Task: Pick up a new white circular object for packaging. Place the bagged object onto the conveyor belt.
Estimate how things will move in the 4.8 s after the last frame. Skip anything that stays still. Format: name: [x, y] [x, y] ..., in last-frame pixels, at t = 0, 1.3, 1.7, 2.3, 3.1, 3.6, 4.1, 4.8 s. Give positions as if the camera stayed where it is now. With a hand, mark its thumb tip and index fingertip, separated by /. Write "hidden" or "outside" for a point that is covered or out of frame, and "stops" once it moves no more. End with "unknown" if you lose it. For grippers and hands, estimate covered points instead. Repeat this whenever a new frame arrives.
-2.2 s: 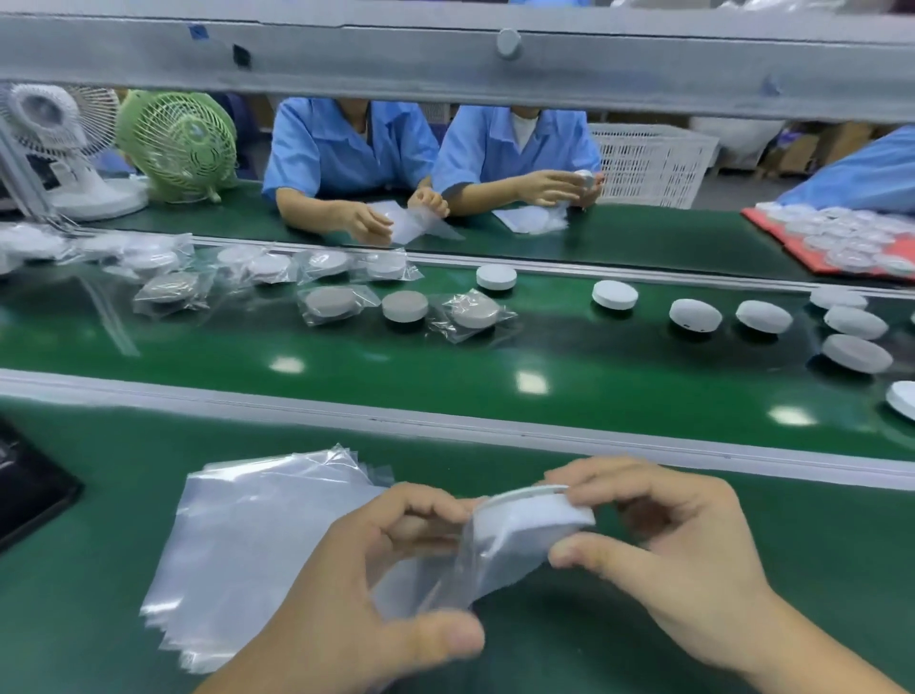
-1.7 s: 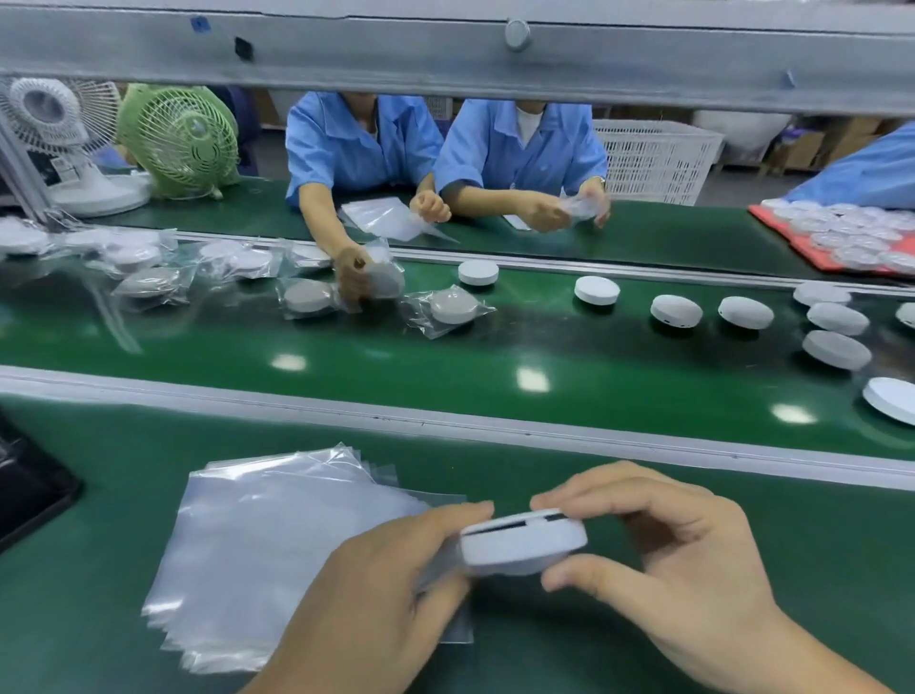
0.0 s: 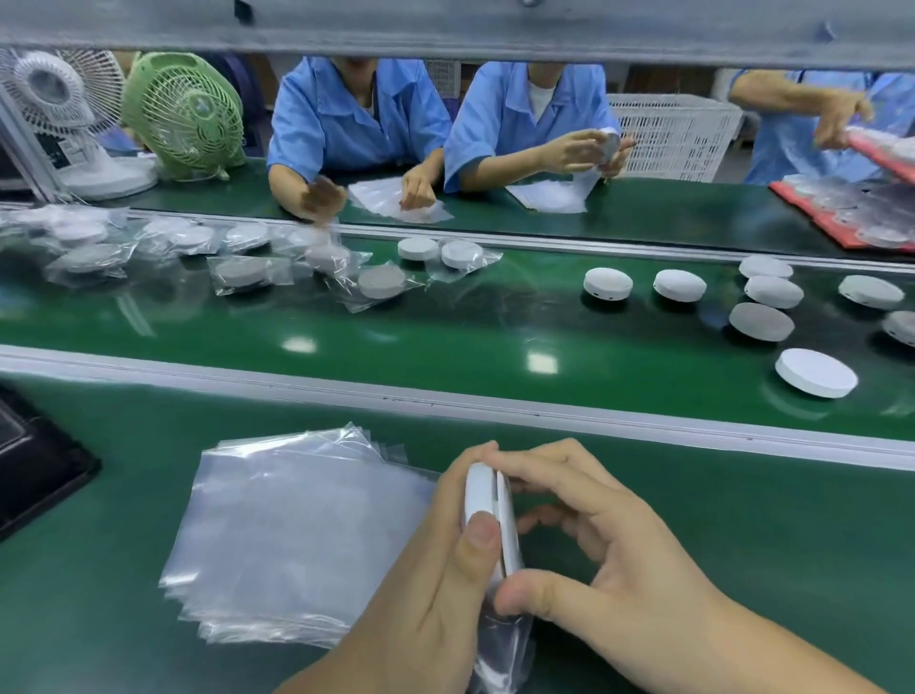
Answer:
white round disc: [489, 522] [488, 508] [490, 513] [564, 456] [575, 567] [463, 533] [468, 295] [390, 255]
white round disc: [815, 372] [815, 372] [815, 372] [815, 372] [815, 372] [815, 372] [693, 437] [523, 526]
clear plastic bag: [497, 622] [498, 613] [504, 619] [488, 540] [464, 564] [477, 541] [469, 300] [390, 255]
right hand: [485, 597]/[478, 457] [481, 591]/[486, 441] [485, 584]/[490, 436] [597, 465]/[567, 422] [599, 558]/[557, 512] [513, 556]/[504, 516] [483, 322]/[473, 322] [550, 525]/[530, 514]

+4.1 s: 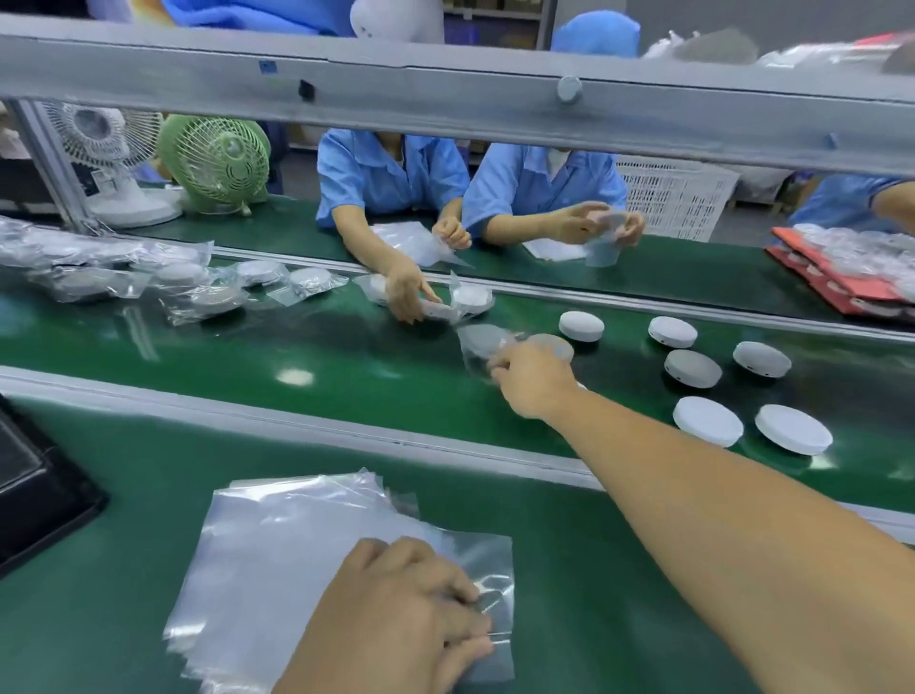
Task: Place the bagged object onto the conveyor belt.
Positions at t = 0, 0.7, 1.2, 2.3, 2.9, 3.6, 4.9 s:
white round disc: [486, 342] [135, 288] stops
white round disc: [667, 510] [561, 591] [494, 534] [505, 358] stops
white round disc: [708, 421] [708, 421] [708, 421] [527, 625] [541, 403] [581, 365] [581, 365]
white round disc: [793, 429] [793, 429] [793, 429] [793, 429] [676, 464] [576, 493] [607, 573]
clear plastic bag: [486, 348] [135, 288] stops
clear plastic bag: [472, 594] [467, 597] [494, 541] [434, 342] stops
clear plastic bag: hidden hidden hidden [474, 635] [538, 401] [582, 370] [582, 370]
clear plastic bag: hidden hidden hidden hidden hidden [441, 570] [489, 598]
left hand: [495, 667]/[492, 663] [479, 581]/[488, 572] [512, 555]/[483, 501] [480, 556]/[497, 561] [466, 583]/[464, 550] [456, 560]/[470, 563] [514, 658]/[520, 640]
right hand: [497, 368]/[486, 367] [574, 586]/[552, 574] [511, 529]/[510, 512] [546, 599]/[535, 574] [550, 380]/[547, 377] [563, 491]/[542, 466] [611, 584]/[598, 533]

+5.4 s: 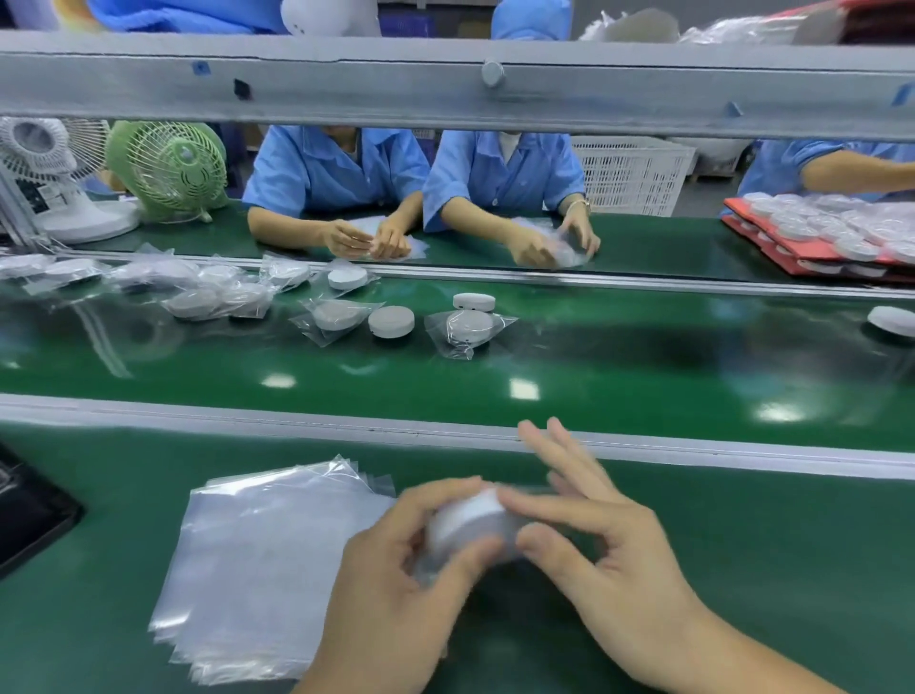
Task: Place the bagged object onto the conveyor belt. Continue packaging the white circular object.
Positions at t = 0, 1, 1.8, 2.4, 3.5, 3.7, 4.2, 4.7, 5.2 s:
white round disc: [469, 524] hidden [445, 347] [429, 343] [459, 328] stops
clear plastic bag: [472, 532] [509, 312] [444, 349] [427, 346] [456, 330] stops
clear plastic bag: hidden [454, 538] [472, 526] [450, 509] [433, 460] [464, 501] [464, 498] [457, 512] [455, 509]
left hand: [507, 543]/[483, 485] [485, 551]/[483, 548] [498, 535]/[489, 545] [470, 519]/[463, 525] [442, 451]/[450, 456] [482, 530]/[473, 510] [483, 528]/[478, 513] [493, 529]/[470, 530] [484, 525]/[479, 504]
right hand: [505, 552]/[492, 507] [533, 308]/[526, 314] [473, 366]/[471, 338] [472, 336]/[451, 330] [475, 474]/[454, 462] [489, 470]/[478, 462] [516, 442]/[503, 438] [518, 446]/[504, 444] [521, 447]/[508, 444]

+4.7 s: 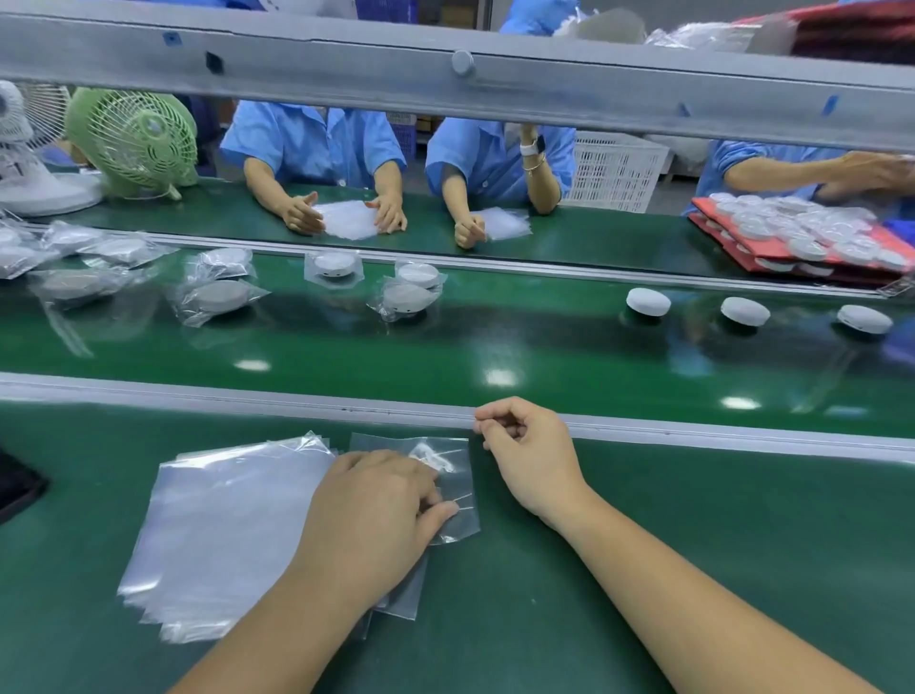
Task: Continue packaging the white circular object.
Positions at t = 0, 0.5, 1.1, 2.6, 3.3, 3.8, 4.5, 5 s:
white round disc: hidden hidden outside outside outside outside [695, 354] [477, 437]
clear plastic bag: [426, 484] [433, 483] [459, 482] [531, 538] [491, 550] [512, 482] [467, 426] [473, 434]
left hand: [459, 499]/[438, 501] [451, 495]/[447, 477] [450, 498]/[447, 480] [453, 509]/[444, 497] [458, 506]/[447, 511] [457, 513]/[443, 531] [447, 495]/[449, 498] [506, 532]/[495, 457]
right hand: [486, 424]/[473, 421] [489, 424]/[476, 421] [486, 418]/[486, 388] [560, 412]/[577, 391] [571, 413]/[571, 429] [581, 398]/[577, 397] [694, 371]/[695, 346] [500, 481]/[497, 462]

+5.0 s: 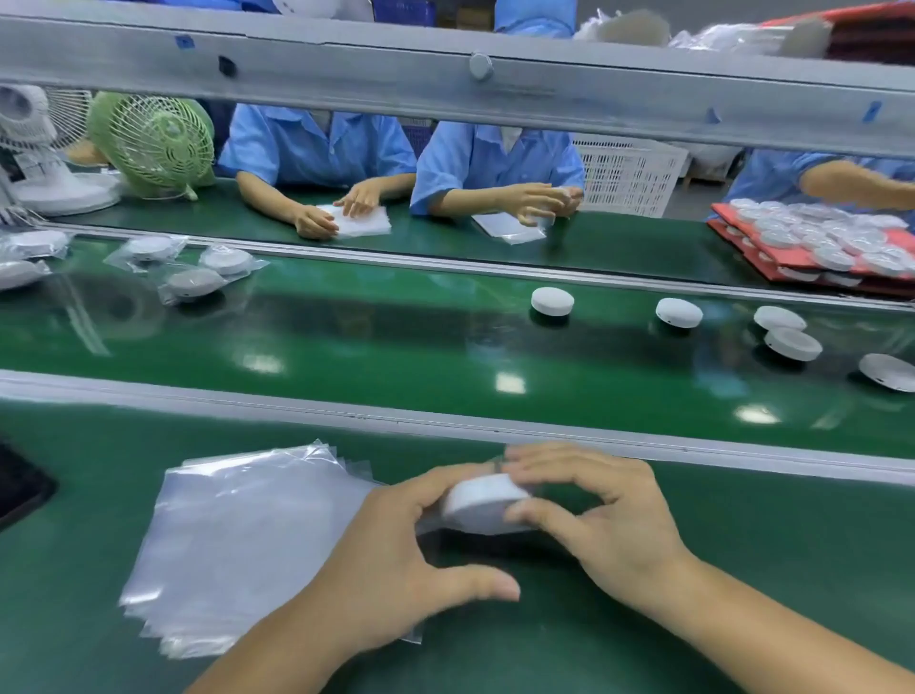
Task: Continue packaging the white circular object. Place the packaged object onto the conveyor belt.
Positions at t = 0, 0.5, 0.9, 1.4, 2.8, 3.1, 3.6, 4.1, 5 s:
white round disc: [483, 504] [478, 310] [390, 292] stops
white round disc: hidden hidden hidden hidden outside outside outside outside [778, 388]
clear plastic bag: [479, 508] [471, 315] [385, 298] stops
clear plastic bag: hidden [405, 539] [423, 523] [446, 518] [470, 500] [474, 497] [476, 501] [478, 498] [482, 489]
left hand: [513, 559]/[503, 478] [426, 560]/[403, 539] [444, 556]/[441, 560] [464, 521]/[457, 524] [501, 518]/[497, 511] [505, 520]/[505, 515] [499, 525]/[498, 521] [501, 519]/[498, 514] [495, 509]/[497, 515]
right hand: [508, 503]/[506, 482] [489, 328]/[480, 322] [455, 391]/[451, 370] [490, 496]/[473, 446] [644, 453]/[640, 427] [644, 451]/[642, 428] [658, 452]/[661, 438] [659, 450]/[658, 440] [785, 406]/[777, 383]

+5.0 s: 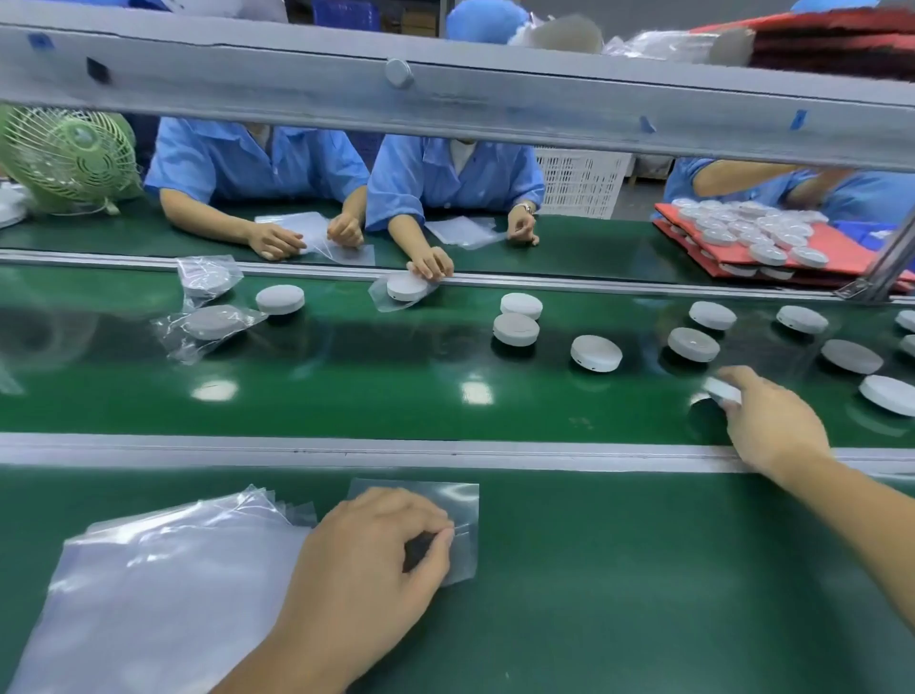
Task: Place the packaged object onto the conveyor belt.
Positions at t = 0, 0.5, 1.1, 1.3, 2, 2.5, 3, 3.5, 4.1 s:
white round disc: [722, 389] [433, 525] [342, 533] [424, 375] [424, 328] stops
white round disc: [596, 352] [596, 352] [596, 352] [596, 352] [506, 346] [398, 499] [374, 434] [413, 320] [413, 320]
white round disc: [693, 345] [693, 345] [693, 345] [693, 345] [693, 345] [693, 345] [693, 345] [521, 327] [379, 471]
clear plastic bag: [426, 529] [413, 513] [371, 509] [434, 374] [431, 330] stops
clear plastic bag: hidden hidden hidden [340, 610] [353, 529] [363, 518] [374, 433] [411, 322] [411, 322]
clear plastic bag: hidden hidden hidden hidden hidden hidden [310, 558] [340, 531] [357, 493]
left hand: [449, 539]/[451, 545] [427, 494]/[438, 496] [402, 526]/[385, 452] outside/[306, 574] [374, 537]/[377, 536] [375, 503]/[392, 497] [377, 482]/[344, 447] [391, 526]/[408, 506] [361, 471]/[373, 455]
right hand: [731, 400]/[722, 377] [497, 506]/[485, 492] [398, 505]/[391, 480] [445, 374]/[450, 365] [514, 361]/[515, 337] [462, 506]/[431, 487] [420, 430]/[418, 422] [510, 350]/[506, 345] [427, 482]/[401, 466]

